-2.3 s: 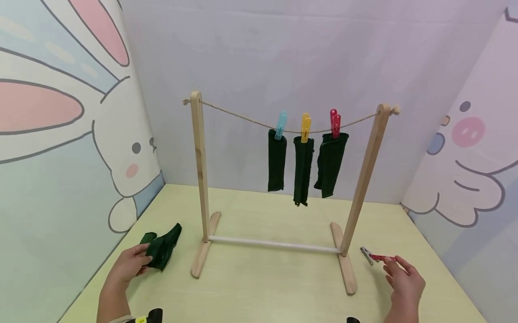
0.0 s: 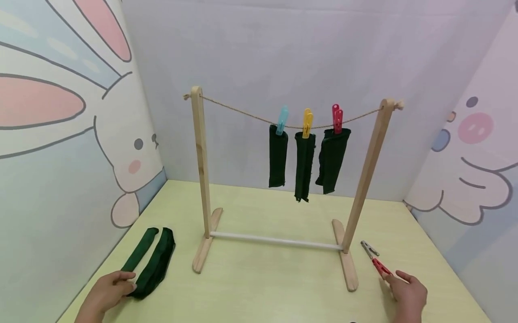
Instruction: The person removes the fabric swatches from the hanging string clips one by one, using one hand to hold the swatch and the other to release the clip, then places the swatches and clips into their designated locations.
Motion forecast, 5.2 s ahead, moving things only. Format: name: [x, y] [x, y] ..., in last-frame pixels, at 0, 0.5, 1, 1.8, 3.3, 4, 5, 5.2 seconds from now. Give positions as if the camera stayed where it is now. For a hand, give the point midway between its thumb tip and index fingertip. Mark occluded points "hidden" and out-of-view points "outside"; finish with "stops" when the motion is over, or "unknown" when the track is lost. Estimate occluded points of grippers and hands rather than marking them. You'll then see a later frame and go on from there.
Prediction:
left hand: [131, 287] [134, 280] [140, 271] [169, 248] [220, 229] [248, 221] [262, 198] [263, 192]
right hand: [396, 279] [396, 272] [388, 261] [370, 246] [342, 220] [326, 213] [312, 191] [309, 183]

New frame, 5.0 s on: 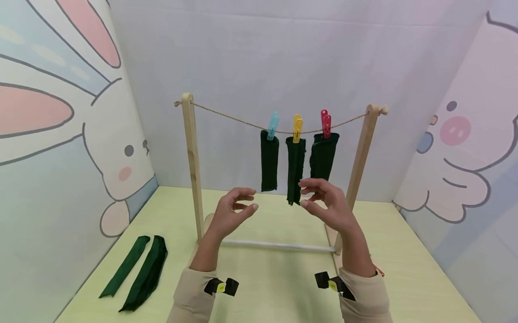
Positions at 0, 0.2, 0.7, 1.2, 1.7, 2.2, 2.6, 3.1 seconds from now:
left hand: [255, 202] [256, 196] [261, 187] [264, 186] [260, 191] [260, 193] [261, 192] [265, 194]
right hand: [303, 195] [300, 186] [294, 156] [285, 133] [275, 123] [270, 127] [273, 127] [275, 126]

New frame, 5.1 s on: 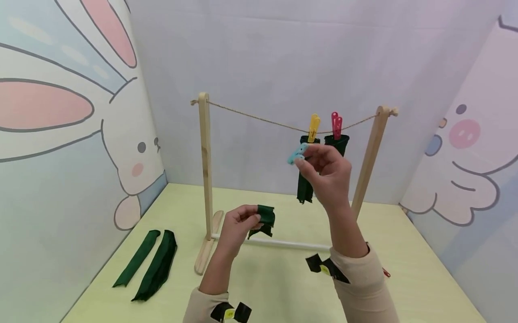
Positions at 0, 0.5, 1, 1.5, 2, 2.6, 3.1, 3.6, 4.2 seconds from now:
dark green fabric swatch: [265, 219] [254, 230] [243, 231] [221, 233] [208, 231] [195, 228] [194, 223] [198, 214] [193, 230]
light blue clothespin: [297, 154] [300, 189] [309, 208] [316, 213] [324, 215] [334, 218] [352, 224] [366, 230] [376, 240]
left hand: [261, 217] [248, 230] [235, 231] [213, 234] [199, 233] [186, 229] [184, 223] [188, 213] [181, 230]
right hand: [303, 156] [307, 191] [318, 208] [325, 215] [334, 216] [343, 219] [361, 225] [375, 232] [385, 240]

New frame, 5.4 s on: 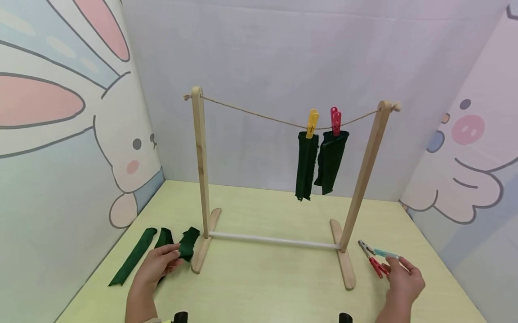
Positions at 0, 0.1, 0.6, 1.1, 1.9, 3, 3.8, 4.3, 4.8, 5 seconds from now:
dark green fabric swatch: [188, 244] [187, 247] [184, 254] [181, 257] [180, 257] [174, 264] stops
light blue clothespin: [386, 255] [387, 256] [383, 263] [379, 267] [363, 262] [358, 260] stops
left hand: [176, 252] [174, 256] [169, 274] [165, 282] [161, 286] [163, 270] [184, 250] [199, 239] [217, 228] [221, 228]
right hand: [399, 260] [398, 262] [392, 270] [388, 275] [374, 274] [370, 269] [371, 249] [361, 235] [356, 226] [351, 221]

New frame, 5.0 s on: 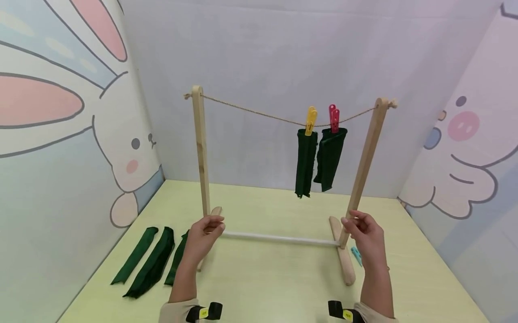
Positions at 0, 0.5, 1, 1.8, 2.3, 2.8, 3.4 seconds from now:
left hand: [222, 225] [234, 218] [253, 217] [274, 207] [283, 200] [288, 192] [299, 186]
right hand: [350, 218] [335, 212] [332, 200] [332, 174] [333, 156] [331, 137] [318, 120]

